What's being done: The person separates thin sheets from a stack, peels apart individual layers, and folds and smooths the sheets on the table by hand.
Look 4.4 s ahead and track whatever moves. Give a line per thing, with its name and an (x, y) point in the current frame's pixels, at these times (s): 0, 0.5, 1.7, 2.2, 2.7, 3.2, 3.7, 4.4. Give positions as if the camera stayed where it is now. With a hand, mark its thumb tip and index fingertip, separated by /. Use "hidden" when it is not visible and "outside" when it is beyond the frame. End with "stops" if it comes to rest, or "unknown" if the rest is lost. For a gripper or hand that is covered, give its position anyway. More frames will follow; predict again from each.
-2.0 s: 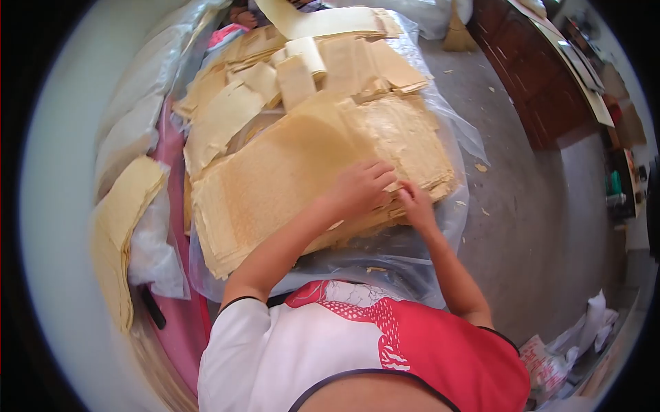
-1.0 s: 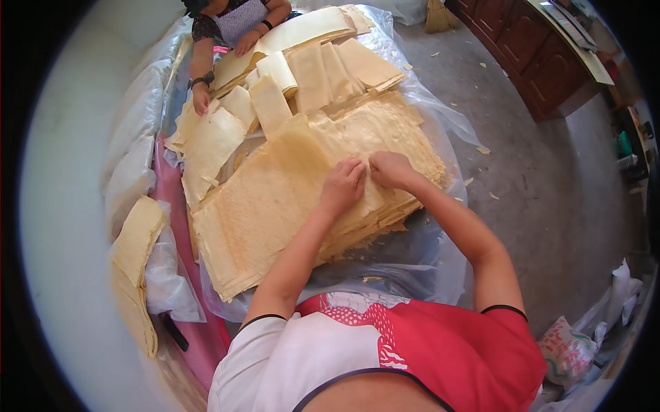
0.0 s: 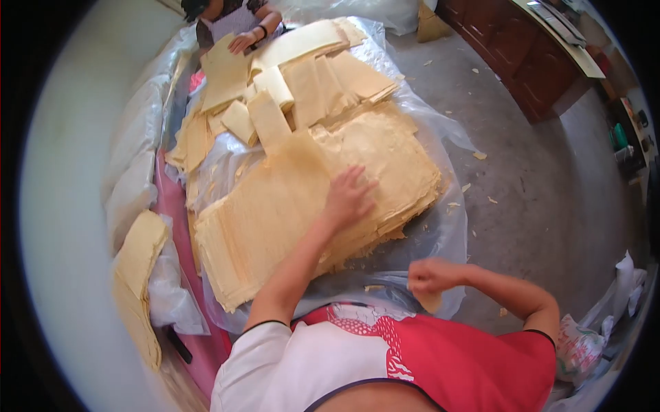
upper batch of tan sheets: (270, 213) (273, 212) (252, 234) (255, 231) (258, 229) (256, 232) (270, 232) (271, 237)
torn tan sheet scrap: (428, 299) (407, 222) hidden hidden hidden hidden hidden hidden
left hand: (370, 198)/(372, 184) (349, 212)/(349, 205) (303, 226)/(306, 233) (304, 220)/(308, 227) (319, 220)/(321, 223) (311, 187)/(304, 169) (321, 175)/(327, 161) (329, 182)/(331, 175)
right hand: (412, 288)/(417, 283) (394, 202)/(389, 201) (317, 238)/(322, 224) (337, 214)/(337, 206) (326, 201)/(325, 194) (329, 208)/(332, 204) (358, 202)/(361, 203) (337, 180)/(341, 178)

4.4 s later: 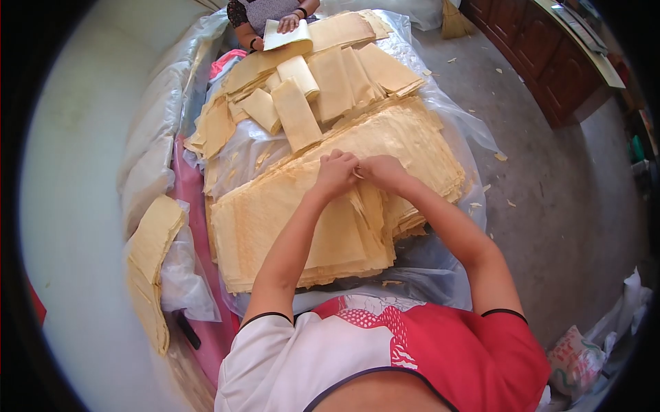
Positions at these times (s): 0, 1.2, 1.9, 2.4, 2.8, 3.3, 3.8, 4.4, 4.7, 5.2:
lower batch of tan sheets: (407, 154) (407, 154) (407, 154) (401, 167) (405, 155) (408, 155) (408, 160) (410, 155) (408, 158) (397, 167)
torn tan sheet scrap: hidden (406, 220) (228, 311) hidden hidden hidden hidden hidden hidden hidden
left hand: (353, 175)/(356, 168) (396, 219)/(392, 179) (235, 315)/(227, 308) (350, 224)/(352, 202) (436, 197)/(431, 178) (430, 163)/(424, 169) (392, 170)/(393, 164) (403, 166)/(399, 163) (395, 163)/(397, 155) (363, 236)/(357, 203)
right hand: (362, 172)/(365, 172) (405, 194)/(400, 200) (322, 243)/(313, 233) (444, 177)/(451, 170) (435, 176)/(437, 173) (428, 180)/(428, 171) (447, 173)/(449, 166) (408, 180)/(412, 175) (415, 192)/(421, 172) (436, 177)/(441, 171)

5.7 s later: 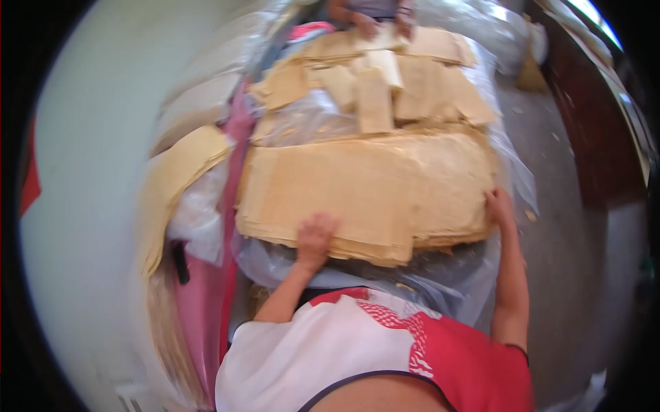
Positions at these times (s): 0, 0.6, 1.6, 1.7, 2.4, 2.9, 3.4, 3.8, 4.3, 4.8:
upper batch of tan sheets: (330, 199) (327, 186) stops
lower batch of tan sheets: (445, 188) (446, 217) (456, 214) (452, 213) (452, 214) (446, 210) (444, 220) (441, 219) (446, 222) (448, 222)
bunch of torn tan strips: hidden hidden hidden hidden hidden hidden hidden (465, 185) (446, 301) (479, 252)
left hand: (325, 237)/(336, 219) (384, 245)/(396, 217) (432, 235)/(434, 230) (432, 237)/(435, 232) (419, 234)/(427, 215) (423, 236)/(430, 221) (455, 195)/(465, 178) (455, 191)/(464, 176) (456, 189)/(465, 175) (470, 190)/(475, 169)
right hand: (484, 193)/(489, 196) (470, 237)/(472, 232) (450, 253)/(464, 241) (433, 259)/(444, 244) (457, 213)/(469, 204) (468, 193)/(471, 191) (475, 183)/(473, 186) (466, 180)/(469, 184) (449, 332)/(454, 331) (479, 194)/(485, 188)

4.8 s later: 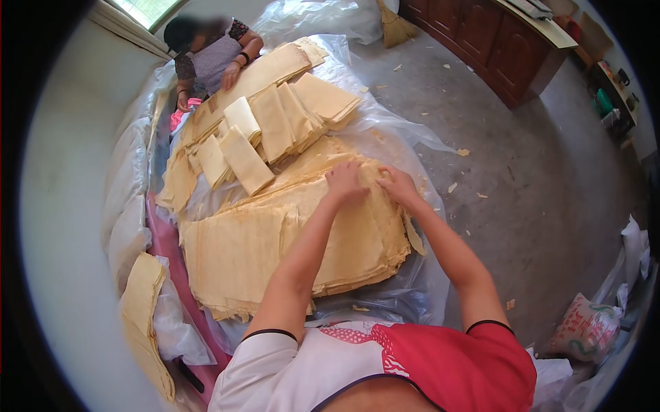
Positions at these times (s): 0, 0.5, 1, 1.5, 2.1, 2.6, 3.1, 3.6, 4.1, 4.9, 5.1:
lower batch of tan sheets: (359, 229) (359, 226) (362, 229) (353, 210) (353, 213) (354, 219) (354, 219) (352, 225) (353, 228) (358, 229) (346, 227)
bunch of torn tan strips: (412, 232) (411, 232) (399, 252) (384, 248) (406, 101) (400, 197) (415, 245) (369, 189) (411, 262) (437, 329) (420, 284)
left hand: (366, 184)/(361, 161) (358, 180)/(354, 168) (359, 180)/(356, 168) (385, 268)/(379, 231) (376, 253)/(377, 245) (376, 222)/(376, 207) (359, 181)/(353, 160) (359, 177)/(359, 172) (353, 178)/(356, 170) (362, 173)/(357, 170) (371, 186)/(363, 169)
right hand: (378, 181)/(382, 171) (383, 194)/(390, 183) (394, 253)/(404, 248) (377, 232)/(376, 238) (405, 137)/(393, 124) (389, 198)/(387, 184) (395, 213)/(389, 200) (372, 198)/(374, 195) (412, 248)/(416, 240) (448, 349)/(443, 346) (423, 276)/(421, 273)

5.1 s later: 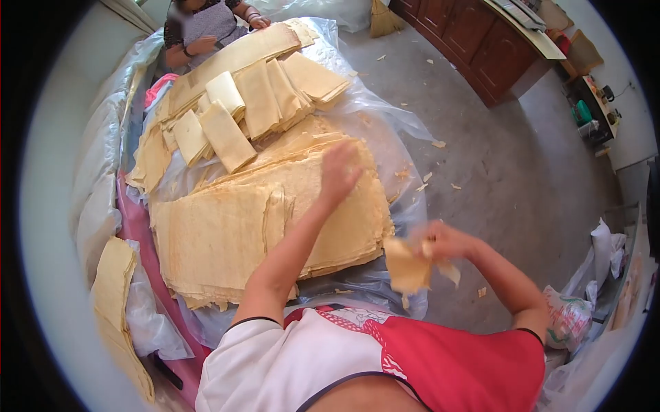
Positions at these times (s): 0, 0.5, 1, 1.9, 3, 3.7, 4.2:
lower batch of tan sheets: (340, 211) (340, 211) (333, 208) (334, 197) (329, 201) (326, 207) (331, 212)
bunch of torn tan strips: (409, 265) (277, 252) (226, 359) hidden hidden hidden hidden
left hand: (362, 166)/(355, 149) (277, 243)/(282, 232) (218, 327)/(198, 308) (364, 244)/(363, 223) (311, 242)/(313, 218) (297, 228)/(301, 219) (325, 240)/(323, 234)
right hand: (417, 255)/(413, 253) (287, 259)/(276, 245) (370, 192)/(373, 177) (362, 219)/(365, 210) (359, 202)/(363, 193) (360, 200)/(351, 201) (357, 230)/(360, 236)

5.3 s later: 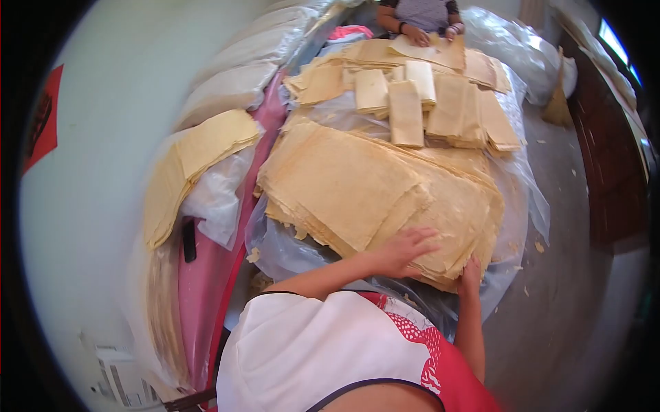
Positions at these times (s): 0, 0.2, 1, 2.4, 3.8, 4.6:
upper batch of tan sheets: (340, 185) (339, 185) (353, 190) (349, 184) (337, 182) (339, 186)
lower batch of tan sheets: (454, 221) (450, 225) (466, 227) stops
left hand: (417, 270)/(441, 246) (343, 256)/(365, 232) (397, 251)/(407, 230) (325, 212)/(320, 210) (213, 190)/(201, 174) (212, 164)/(202, 148)
right hand: (465, 256)/(459, 248) (466, 252)/(462, 245) (477, 244)/(492, 227) (360, 213)/(358, 200) (388, 217)/(384, 208) (395, 236)/(387, 220)

